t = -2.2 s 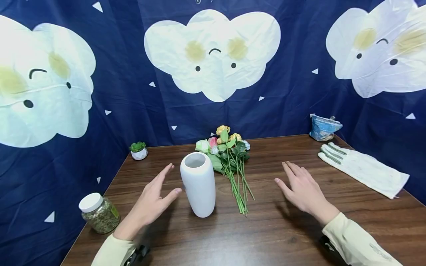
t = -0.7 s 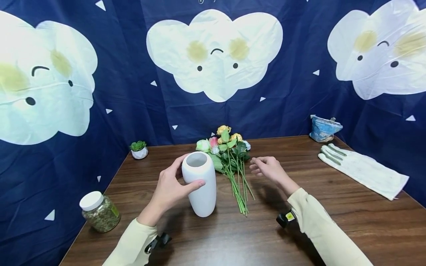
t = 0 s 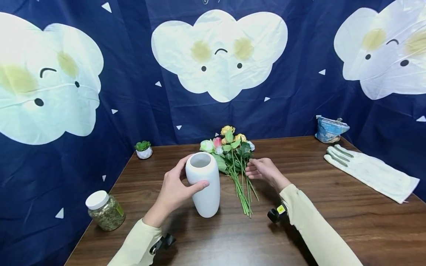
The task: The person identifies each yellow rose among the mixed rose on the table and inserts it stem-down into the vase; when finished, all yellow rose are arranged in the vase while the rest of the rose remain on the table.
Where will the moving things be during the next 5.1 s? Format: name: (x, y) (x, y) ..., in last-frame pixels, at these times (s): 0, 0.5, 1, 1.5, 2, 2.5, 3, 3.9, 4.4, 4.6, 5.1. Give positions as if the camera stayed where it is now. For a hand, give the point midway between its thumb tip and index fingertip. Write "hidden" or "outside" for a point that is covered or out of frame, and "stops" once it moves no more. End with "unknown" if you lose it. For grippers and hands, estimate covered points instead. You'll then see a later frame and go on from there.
yellow rose: (244, 158) (244, 158) (244, 159) (244, 159) (244, 159) (252, 155) (262, 145) (280, 134) (283, 133) (285, 131) (282, 130)
right hand: (243, 164) (240, 167) (236, 168) (233, 170) (238, 168) (245, 164) (251, 155) (271, 138) (273, 135) (274, 134) (273, 131)

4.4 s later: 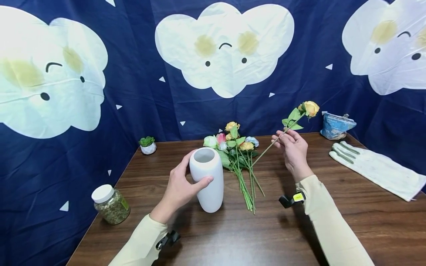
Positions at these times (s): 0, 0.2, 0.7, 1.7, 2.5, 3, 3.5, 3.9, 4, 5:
yellow rose: (288, 129) (290, 127) (287, 126) (285, 119) (286, 119) (283, 119) (287, 119) (284, 120) (284, 120) (271, 123)
right hand: (277, 132) (278, 130) (278, 127) (274, 121) (273, 121) (268, 121) (272, 120) (270, 121) (270, 121) (255, 126)

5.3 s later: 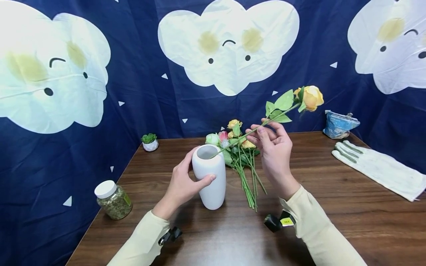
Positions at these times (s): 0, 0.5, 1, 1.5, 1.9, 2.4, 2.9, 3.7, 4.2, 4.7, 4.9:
yellow rose: (272, 120) (247, 116) (220, 124) (199, 129) (199, 147) stops
right hand: (255, 124) (231, 123) (209, 137) (195, 146) (216, 145) (262, 124) (258, 130) (242, 148) (244, 153) (243, 155) (242, 156)

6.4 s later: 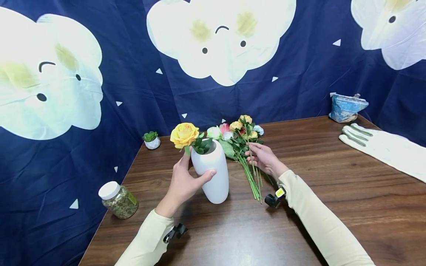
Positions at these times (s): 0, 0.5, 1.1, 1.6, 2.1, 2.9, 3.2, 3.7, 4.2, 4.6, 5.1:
yellow rose: (248, 144) (248, 146) (248, 146) (251, 145) (259, 136) (286, 117) (289, 112) (290, 107) (290, 106) (288, 105) (286, 103)
right hand: (243, 145) (241, 149) (241, 149) (241, 151) (249, 142) (272, 118) (275, 114) (274, 110) (274, 109) (272, 108) (268, 108)

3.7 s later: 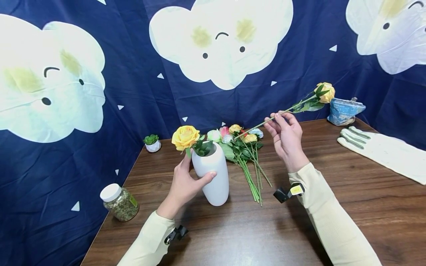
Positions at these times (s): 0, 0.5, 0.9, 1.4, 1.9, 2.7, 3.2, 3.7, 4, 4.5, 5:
yellow rose: (288, 110) (288, 109) (286, 108) (284, 105) (278, 105) (271, 107) (268, 108) (270, 105) (266, 107) (259, 110) (253, 113)
right hand: (272, 113) (272, 112) (270, 111) (266, 111) (260, 111) (250, 115) (249, 115) (244, 118) (240, 121) (231, 127) (225, 131)

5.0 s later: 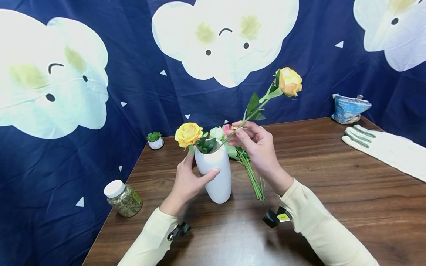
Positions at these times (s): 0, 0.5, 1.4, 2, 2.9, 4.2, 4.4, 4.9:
yellow rose: (257, 111) (245, 111) (224, 111) (211, 119) (212, 137) stops
right hand: (228, 129) (220, 132) (211, 132) (205, 141) (270, 117) (251, 149) stops

